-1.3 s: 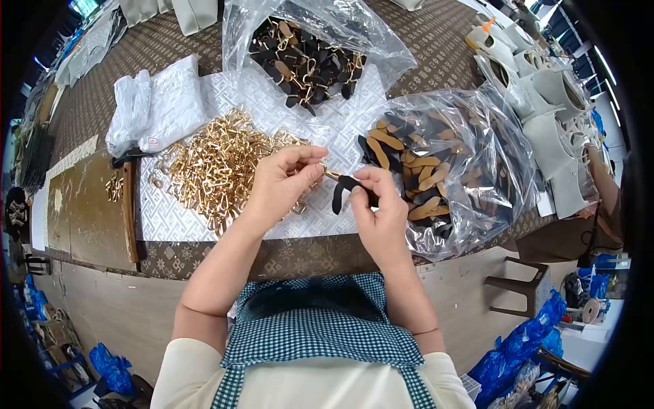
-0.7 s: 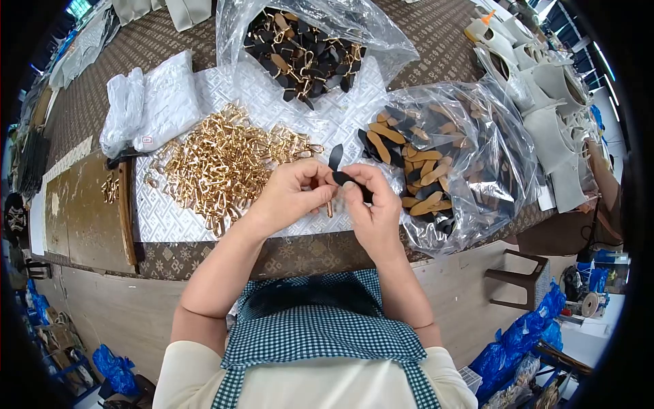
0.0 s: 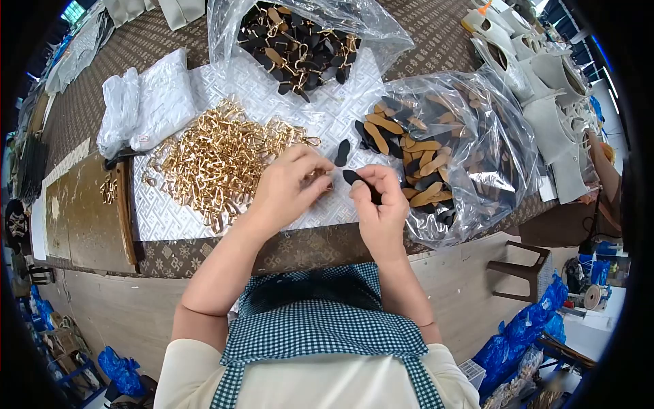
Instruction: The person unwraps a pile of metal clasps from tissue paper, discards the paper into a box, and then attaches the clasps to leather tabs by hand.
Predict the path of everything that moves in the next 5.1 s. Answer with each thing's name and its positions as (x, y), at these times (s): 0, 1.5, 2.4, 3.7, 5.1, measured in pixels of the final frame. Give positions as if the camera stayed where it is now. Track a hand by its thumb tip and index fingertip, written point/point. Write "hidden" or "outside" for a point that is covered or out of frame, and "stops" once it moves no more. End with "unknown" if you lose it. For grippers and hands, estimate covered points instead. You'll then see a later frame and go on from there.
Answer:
black leather tab: (361, 185) (352, 188) (349, 204) hidden hidden
black leather tab: (342, 153) (342, 153) (342, 153) (343, 161) (327, 192)
gold metal clasp: (320, 179) (332, 181) (332, 200) hidden hidden
gold metal clasp: hidden hidden hidden (306, 167) (316, 186)
left hand: (328, 179)/(329, 167) (328, 179)/(337, 173) (334, 189)/(327, 196) (306, 176)/(305, 162) (311, 182)/(309, 187)
right hand: (358, 184)/(360, 175) (347, 187)/(352, 178) (326, 207)/(339, 191) (345, 164)/(352, 158) (310, 198)/(318, 171)

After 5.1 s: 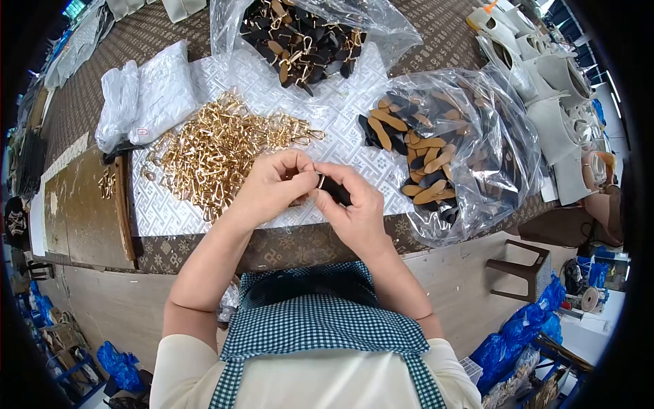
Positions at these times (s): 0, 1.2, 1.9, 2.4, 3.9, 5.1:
black leather tab: (331, 188) (321, 100) stops
black leather tab: hidden (367, 129) (344, 191) (346, 200) hidden hidden
black leather tab: hidden hidden (366, 137) (366, 137) (366, 145) (348, 184)
gold metal clasp: hidden (295, 199) (343, 190) (333, 194) hidden hidden
gold metal clasp: hidden hidden hidden hidden (299, 145) (335, 177)
left hand: (314, 178)/(312, 182) (293, 200)/(295, 186) (334, 188)/(331, 174) (323, 190)/(321, 191) (306, 143)/(306, 135) (332, 173)/(329, 173)
right hand: (313, 193)/(322, 166) (377, 133)/(380, 128) (353, 192)/(349, 189) (331, 203)/(336, 179) (373, 150)/(372, 144) (328, 187)/(338, 166)

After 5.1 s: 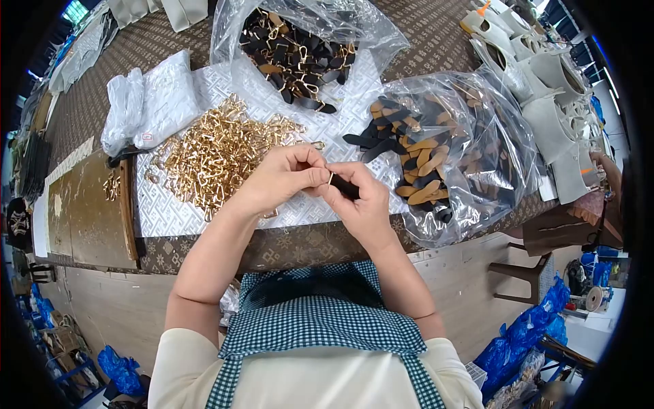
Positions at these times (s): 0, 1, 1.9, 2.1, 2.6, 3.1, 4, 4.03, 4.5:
black leather tab: (359, 141) (360, 146) (343, 173) (342, 181) (344, 185) (321, 105) hidden hidden hidden
gold metal clasp: (317, 145) (314, 146) (327, 166) (326, 177) (331, 179) (321, 108) hidden hidden hidden
left hand: (326, 174)/(324, 174) (303, 152)/(300, 138) (324, 165)/(323, 159) (324, 173)/(320, 172) (328, 173)/(325, 177) (301, 109)/(299, 103) (329, 161)/(323, 152) (328, 162)/(322, 152) (326, 175)/(322, 175)
right hand: (323, 188)/(332, 167) (363, 147)/(368, 141) (334, 170)/(338, 166) (327, 181)/(331, 164) (326, 184)/(338, 175) (342, 167)/(366, 130) (345, 171)/(348, 169) (345, 172)/(347, 170) (328, 189)/(335, 165)

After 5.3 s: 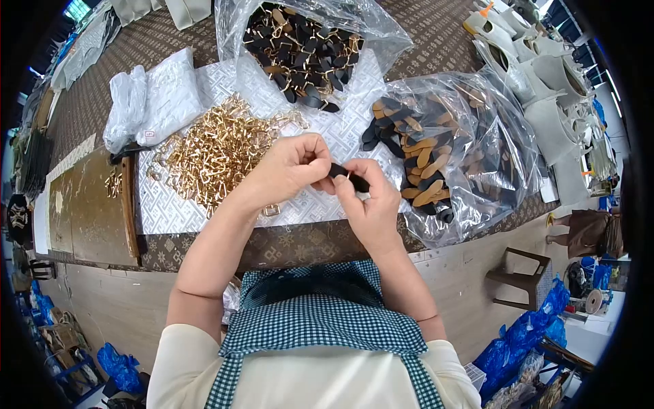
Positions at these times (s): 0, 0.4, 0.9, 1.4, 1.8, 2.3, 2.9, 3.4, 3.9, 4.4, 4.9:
black leather tab: hidden (393, 146) (368, 164) (340, 161) (352, 172) (352, 184) (345, 133) hidden hidden hidden hidden
black leather tab: hidden hidden hidden hidden hidden hidden hidden hidden (348, 166) (353, 164) (358, 188)
gold metal clasp: hidden hidden (295, 118) (331, 154) (335, 165) (341, 175) (346, 136) hidden hidden hidden hidden
gold metal clasp: hidden hidden hidden hidden hidden hidden hidden (293, 124) (312, 138) (344, 163) (343, 179)
left hand: (330, 164)/(327, 167) (289, 128)/(282, 130) (300, 132)/(292, 129) (327, 146)/(331, 150) (332, 158)/(334, 157) (340, 168)/(335, 174) (320, 118)/(322, 125) (296, 133)/(289, 120) (305, 145)/(306, 133) (341, 167)/(340, 158) (340, 175)/(337, 175)
right hand: (340, 178)/(351, 161) (393, 148)/(398, 139) (374, 168)/(380, 162) (342, 167)/(342, 161) (349, 169)/(351, 165) (332, 183)/(346, 168) (353, 158)/(365, 128) (388, 138)/(390, 131) (347, 166)/(350, 163) (357, 163)/(355, 155) (337, 189)/(345, 171)

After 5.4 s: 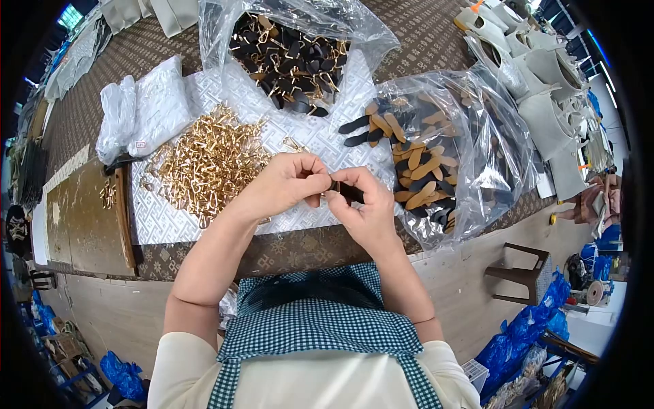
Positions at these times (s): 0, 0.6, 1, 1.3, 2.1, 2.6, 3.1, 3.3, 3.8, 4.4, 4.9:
black leather tab: (346, 191) (336, 164) hidden hidden hidden hidden hidden hidden hidden hidden hidden
black leather tab: (359, 139) (359, 139) (359, 144) (356, 160) (337, 182) (339, 200) (327, 150) hidden hidden hidden hidden
black leather tab: (354, 125) (354, 125) (354, 125) (354, 125) (354, 125) (354, 125) (354, 125) (352, 127) (338, 154) (332, 174) (342, 172)
gold metal clasp: (335, 188) (340, 165) hidden hidden hidden hidden hidden hidden hidden hidden hidden
gold metal clasp: (295, 144) (295, 144) (295, 144) (299, 152) (324, 180) (326, 196) (327, 151) hidden hidden hidden hidden
gold metal clasp: hidden hidden hidden hidden hidden hidden hidden hidden hidden (289, 156) (322, 163)
left hand: (329, 180)/(327, 185) (314, 148)/(315, 154) (279, 141)/(277, 130) (293, 156)/(292, 147) (322, 182)/(318, 176) (321, 193)/(316, 194) (303, 137)/(300, 140) (268, 95)/(258, 72) (280, 167)/(271, 163) (285, 167)/(277, 164) (317, 164)/(322, 156)
right hand: (328, 193)/(339, 180) (337, 173)/(340, 147) (362, 150)/(363, 141) (358, 161)/(364, 156) (340, 181)/(331, 164) (314, 204)/(331, 188) (329, 173)/(345, 146) (358, 126)/(358, 113) (341, 158)/(348, 152) (332, 176)/(333, 164) (339, 170)/(345, 162)

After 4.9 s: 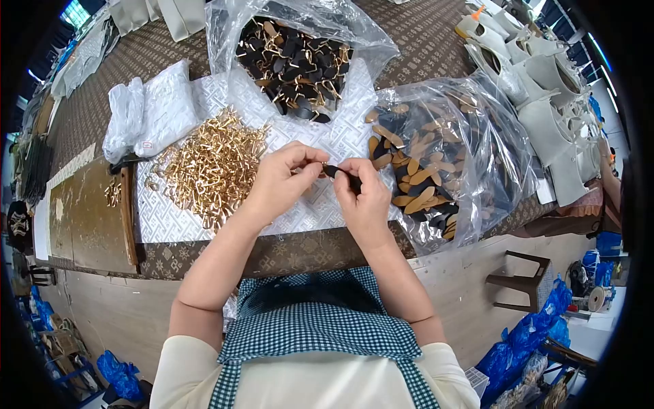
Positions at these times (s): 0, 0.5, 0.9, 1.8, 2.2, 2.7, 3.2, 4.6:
black leather tab: (342, 176) (345, 185) (338, 191) (306, 108) hidden hidden hidden hidden
black leather tab: hidden hidden hidden hidden (369, 166) (338, 178) (342, 184) hidden
gold metal clasp: (323, 167) (329, 182) (325, 188) (318, 111) hidden hidden hidden hidden
gold metal clasp: hidden hidden hidden hidden (283, 172) (317, 161) (327, 179) hidden
left hand: (319, 167)/(323, 160) (326, 178)/(324, 173) (323, 180)/(320, 185) (294, 112)/(295, 94) (293, 177)/(287, 168) (313, 155)/(313, 156) (324, 179)/(321, 181) (279, 204)/(261, 196)
right hand: (340, 174)/(345, 166) (335, 182)/(339, 172) (322, 195)/(327, 177) (356, 167)/(363, 143) (368, 168)/(373, 162) (331, 181)/(331, 161) (328, 189)/(331, 170) (369, 156)/(377, 146)

